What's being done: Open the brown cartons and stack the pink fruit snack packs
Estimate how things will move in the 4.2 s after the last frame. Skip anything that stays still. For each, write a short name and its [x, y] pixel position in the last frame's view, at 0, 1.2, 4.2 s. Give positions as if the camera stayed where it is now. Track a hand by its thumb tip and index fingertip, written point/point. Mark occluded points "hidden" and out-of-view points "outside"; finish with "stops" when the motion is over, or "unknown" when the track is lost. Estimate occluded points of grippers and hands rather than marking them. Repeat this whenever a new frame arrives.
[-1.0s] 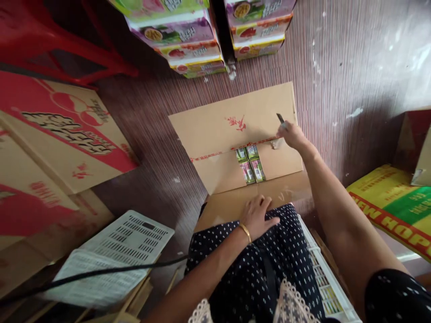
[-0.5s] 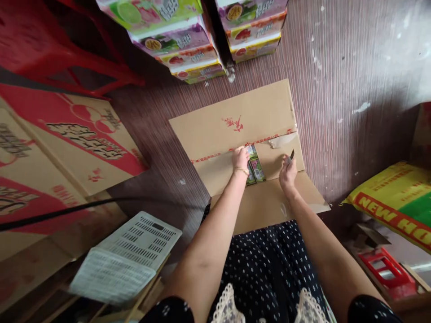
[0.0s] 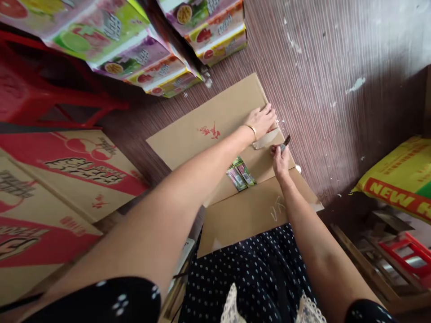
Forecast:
brown carton of pink and green snack packs: [240, 171] [230, 166] [202, 156]
small utility knife: [284, 144] [278, 129] [292, 168]
right hand: [278, 144]/[276, 147] [274, 121]/[267, 127] [299, 171]/[290, 164]

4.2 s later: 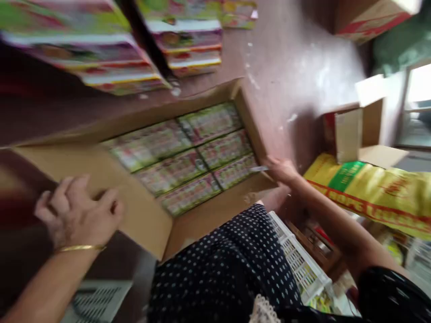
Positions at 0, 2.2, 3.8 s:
brown carton of pink and green snack packs: [192, 160] [194, 158] [206, 163]
small utility knife: [262, 169] [260, 187] hidden
left hand: [129, 198]/[131, 189] [96, 113]/[49, 85] [126, 160]/[97, 146]
right hand: [267, 170]/[260, 166] [257, 189]/[258, 183] unknown

